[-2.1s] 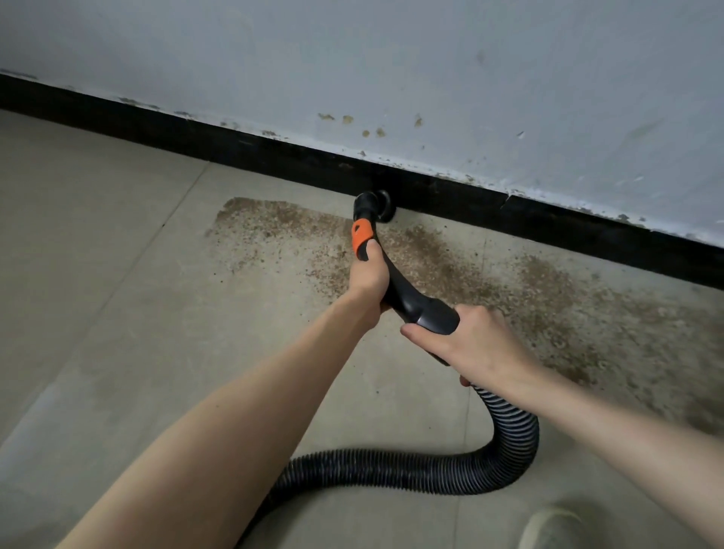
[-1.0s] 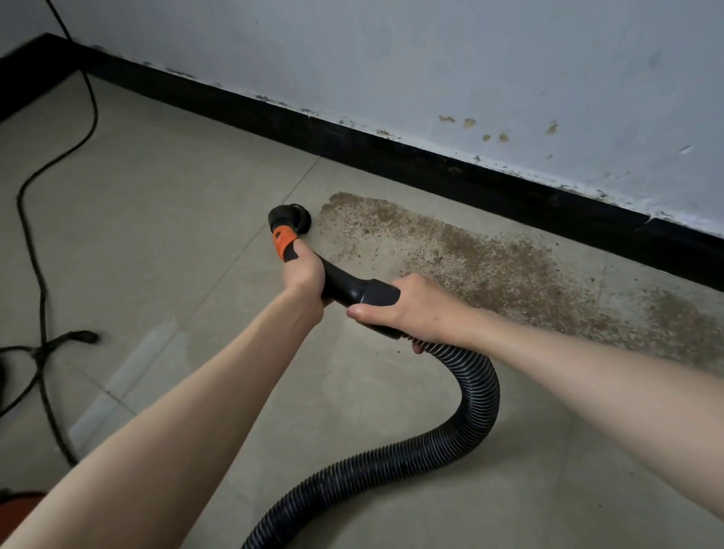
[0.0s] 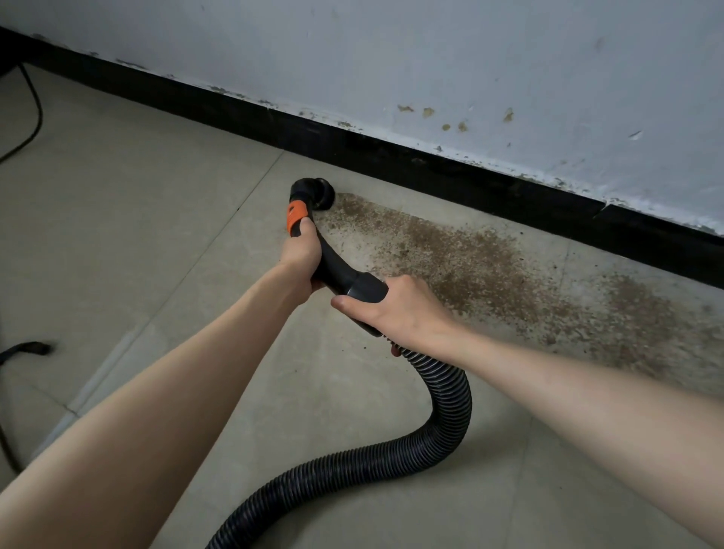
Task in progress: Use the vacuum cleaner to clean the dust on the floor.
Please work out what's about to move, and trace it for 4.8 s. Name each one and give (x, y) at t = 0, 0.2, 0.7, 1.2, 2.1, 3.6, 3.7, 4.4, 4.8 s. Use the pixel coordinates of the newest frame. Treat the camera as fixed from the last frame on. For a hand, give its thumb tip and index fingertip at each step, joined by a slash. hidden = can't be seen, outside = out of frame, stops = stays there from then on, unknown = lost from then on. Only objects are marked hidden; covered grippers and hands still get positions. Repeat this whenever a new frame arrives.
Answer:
black and orange vacuum handle with brush nozzle and hose: (335, 269) (355, 282) (445, 319) (490, 329) (315, 247) (288, 305) (308, 309) (380, 320) (455, 339)
left hand: (309, 219)/(315, 243) (332, 229)/(337, 253) (419, 254)/(412, 275) (470, 258)/(455, 277) (292, 194)/(294, 220) (258, 256)/(270, 275) (275, 258)/(284, 275) (357, 257)/(363, 280) (440, 267)/(427, 287)
right hand: (329, 298)/(372, 316) (350, 316)/(395, 338) (445, 360)/(483, 387) (490, 370)/(521, 399) (312, 271)/(353, 287) (288, 342)/(342, 346) (306, 348)/(356, 353) (378, 361)/(419, 378) (452, 383)/(484, 410)

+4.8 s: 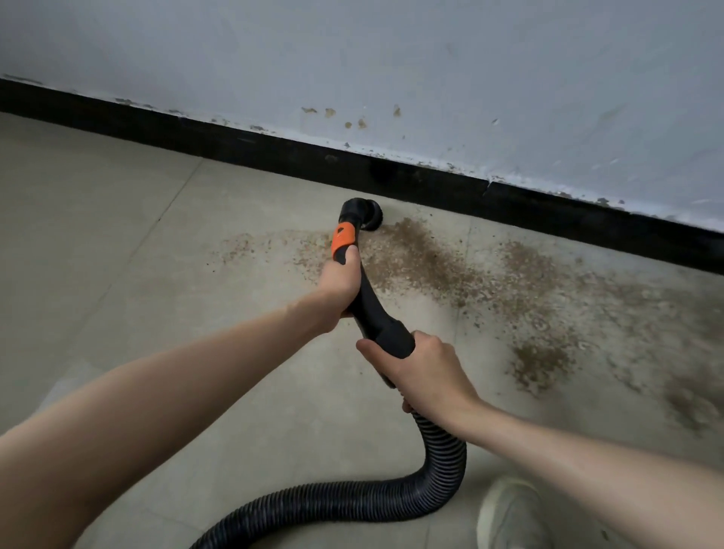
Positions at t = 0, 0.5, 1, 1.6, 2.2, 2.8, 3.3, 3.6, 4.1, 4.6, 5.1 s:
black and orange vacuum handle with brush nozzle and hose: (368, 308) (368, 291) (200, 300) (264, 318) (365, 322) (410, 307) (242, 300) (252, 338) (266, 336) (223, 306) (297, 356)
left hand: (352, 248)/(347, 270) (351, 233)/(351, 257) (173, 258)/(192, 281) (232, 273)/(243, 289) (336, 267)/(336, 287) (391, 248)/(389, 272) (211, 254)/(224, 276) (205, 301)/(217, 316) (221, 295)/(237, 310) (171, 270)/(185, 290) (256, 308)/(263, 324)
right hand: (359, 341)/(393, 362) (359, 320)/(393, 340) (193, 333)/(258, 329) (263, 350)/(316, 354) (366, 363)/(402, 379) (405, 341)/(439, 371) (239, 332)/(296, 339) (261, 372)/(310, 365) (270, 374)/(323, 370) (224, 332)/(272, 338) (316, 398)/(353, 396)

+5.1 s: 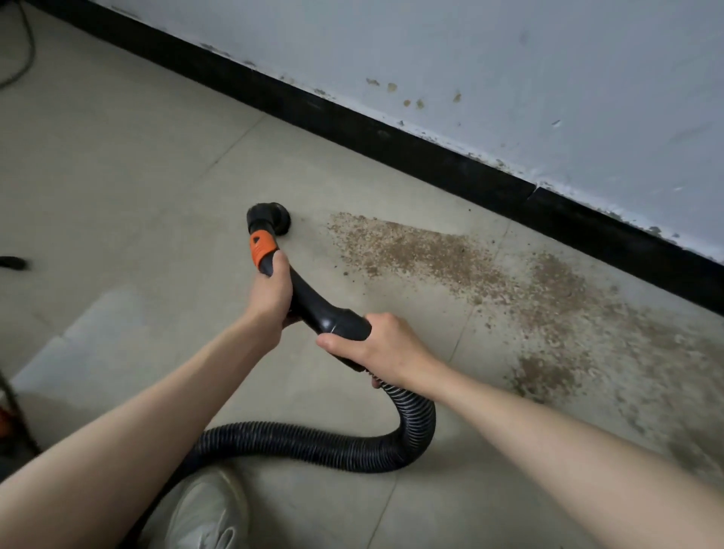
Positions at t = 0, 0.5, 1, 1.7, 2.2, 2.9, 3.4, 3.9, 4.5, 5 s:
black and orange vacuum handle with brush nozzle and hose: (309, 304) (353, 318) (404, 311) (477, 325) (502, 326) (352, 282) (401, 287) (488, 300) (499, 311) (488, 347)
left hand: (283, 254)/(286, 272) (335, 267)/(341, 288) (381, 261)/(373, 283) (452, 271)/(437, 284) (479, 269)/(466, 285) (330, 221)/(326, 246) (375, 236)/(370, 254) (472, 245)/(459, 265) (484, 257)/(470, 273) (472, 279)/(452, 290)
right hand: (316, 339)/(350, 351) (359, 356)/(393, 351) (421, 351)/(459, 350) (495, 366)/(517, 370) (521, 365)/(530, 383) (348, 302)/(369, 328) (409, 316)/(433, 330) (494, 331)/(520, 345) (507, 346)/(526, 363) (490, 382)/(519, 416)

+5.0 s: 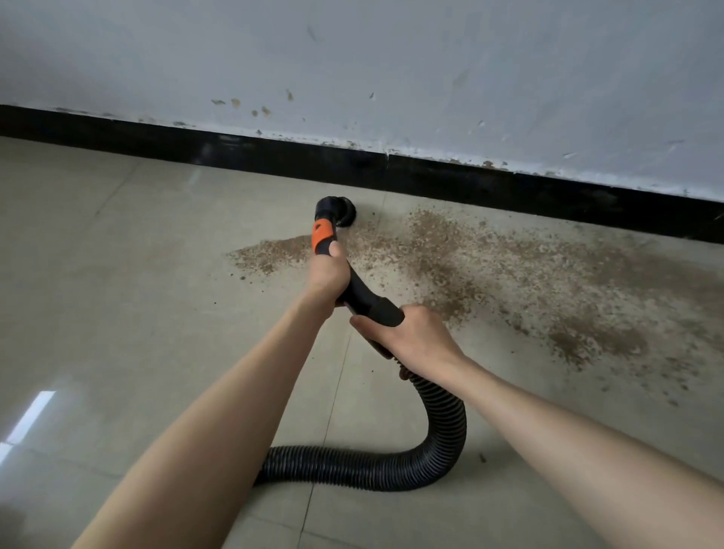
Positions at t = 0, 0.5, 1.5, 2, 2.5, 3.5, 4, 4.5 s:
black and orange vacuum handle with brush nozzle and hose: (359, 295) (358, 286) (196, 389) (275, 391) (248, 329) (258, 310) (302, 373) (289, 337)
left hand: (334, 242)/(331, 260) (335, 231)/(336, 254) (133, 366)/(144, 387) (219, 353)/(224, 368) (211, 292)/(217, 308) (229, 273)/(238, 287) (267, 323)/(277, 332) (261, 288)/(272, 301)
right hand: (350, 318)/(388, 342) (346, 308)/(382, 338) (202, 415)/(244, 406) (280, 430)/(322, 420) (242, 363)/(294, 360) (248, 341)/(302, 345) (299, 417)/(352, 412) (281, 372)/(336, 379)

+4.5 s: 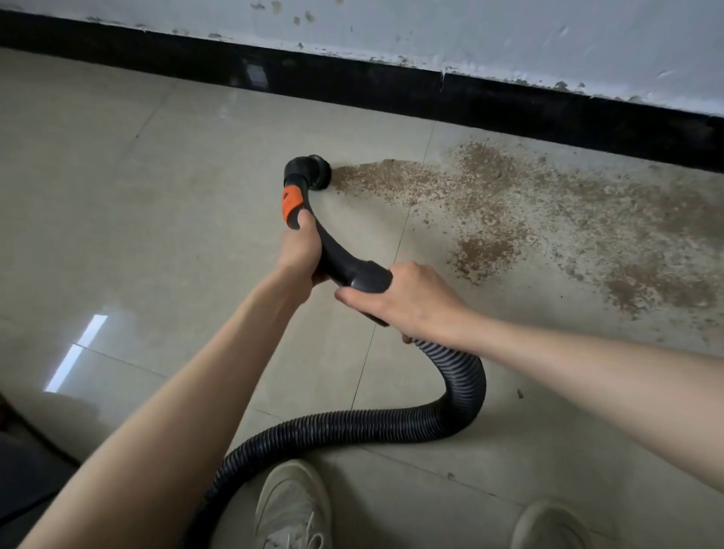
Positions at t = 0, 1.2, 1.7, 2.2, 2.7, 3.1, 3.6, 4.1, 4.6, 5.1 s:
black and orange vacuum handle with brush nozzle and hose: (336, 261) (377, 283) (378, 248) (399, 297) (400, 235) (408, 255) (426, 272) (423, 260) (423, 310) (472, 316)
left hand: (307, 212)/(316, 229) (349, 231)/(351, 247) (358, 193)/(356, 216) (374, 234)/(376, 252) (382, 180)/(378, 202) (388, 199)/(388, 220) (408, 207)/(404, 228) (415, 193)/(408, 210) (414, 246)/(410, 270) (460, 255)/(455, 274)
right hand: (333, 290)/(384, 304) (379, 320)/(423, 331) (372, 277)/(415, 298) (398, 334)/(442, 348) (397, 262)/(436, 290) (405, 283)/(446, 308) (421, 303)/(453, 335) (430, 300)/(454, 328) (411, 335)/(444, 350) (458, 338)/(476, 361)

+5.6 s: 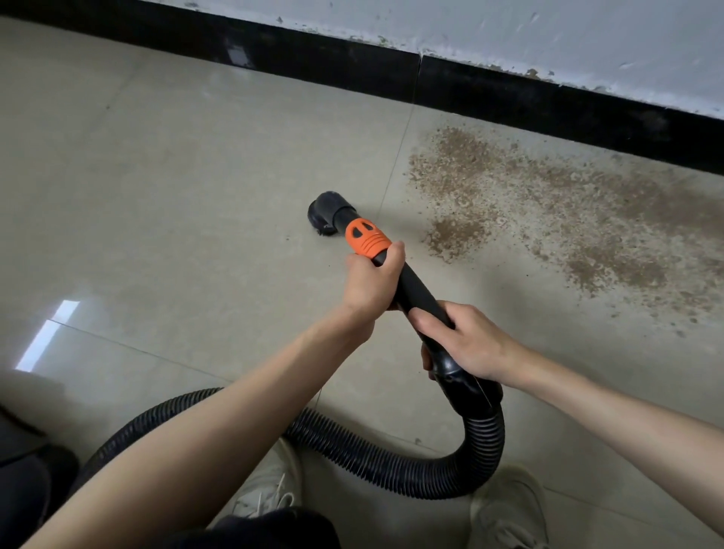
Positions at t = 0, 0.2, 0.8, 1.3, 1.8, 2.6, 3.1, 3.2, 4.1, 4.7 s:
black and orange vacuum handle with brush nozzle and hose: (413, 294) (384, 290) (371, 295) (308, 250) (399, 312) (423, 324) (430, 370) (435, 384) (414, 413) (415, 321)
left hand: (398, 243)/(391, 258) (363, 241)/(358, 255) (351, 248)/(351, 264) (287, 212)/(290, 226) (393, 257)/(395, 279) (425, 264)/(428, 290) (432, 304)/(431, 323) (437, 315)/(435, 333) (414, 345)/(412, 362) (407, 246)/(407, 261)
right hand: (405, 313)/(426, 335) (379, 307)/(401, 327) (361, 313)/(390, 331) (303, 260)/(339, 281) (383, 335)/(401, 349) (414, 346)/(414, 353) (429, 392)/(421, 386) (436, 409)/(425, 401) (418, 433)/(422, 439) (401, 305)/(410, 327)

